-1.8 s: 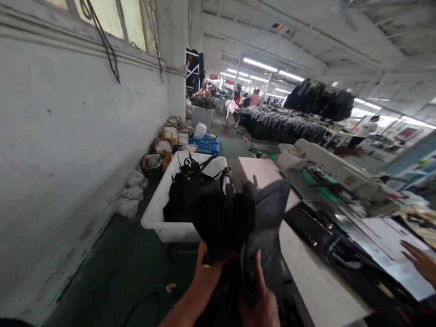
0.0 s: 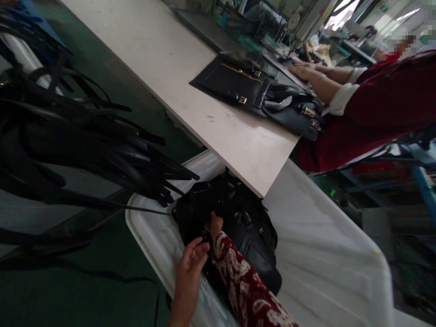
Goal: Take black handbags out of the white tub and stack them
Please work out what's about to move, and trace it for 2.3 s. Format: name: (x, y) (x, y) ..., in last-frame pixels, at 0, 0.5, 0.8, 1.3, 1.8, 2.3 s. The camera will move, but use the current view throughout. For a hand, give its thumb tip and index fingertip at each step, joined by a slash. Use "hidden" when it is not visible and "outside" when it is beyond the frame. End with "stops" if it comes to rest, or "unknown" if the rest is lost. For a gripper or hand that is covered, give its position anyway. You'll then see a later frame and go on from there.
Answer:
bunch of black handbags: (203, 213) (224, 213) (237, 228) (287, 259) (291, 269) (300, 261)
left hand: (206, 251)/(200, 239) (218, 230)/(204, 220) (222, 239)/(221, 244) (256, 265)/(258, 275) (247, 271)/(244, 280) (249, 269)/(242, 273)
right hand: (209, 213)/(209, 213) (211, 248)/(206, 240) (247, 260)/(248, 247) (267, 285)/(259, 261) (278, 256)/(274, 256) (277, 291)/(266, 273)

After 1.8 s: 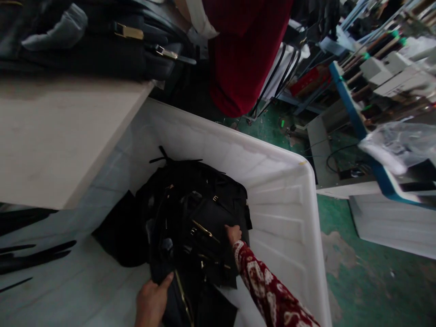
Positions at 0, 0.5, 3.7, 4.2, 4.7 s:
bunch of black handbags: (174, 268) (176, 257) hidden hidden hidden
right hand: (219, 224)/(220, 225) (204, 271)/(188, 263) unknown

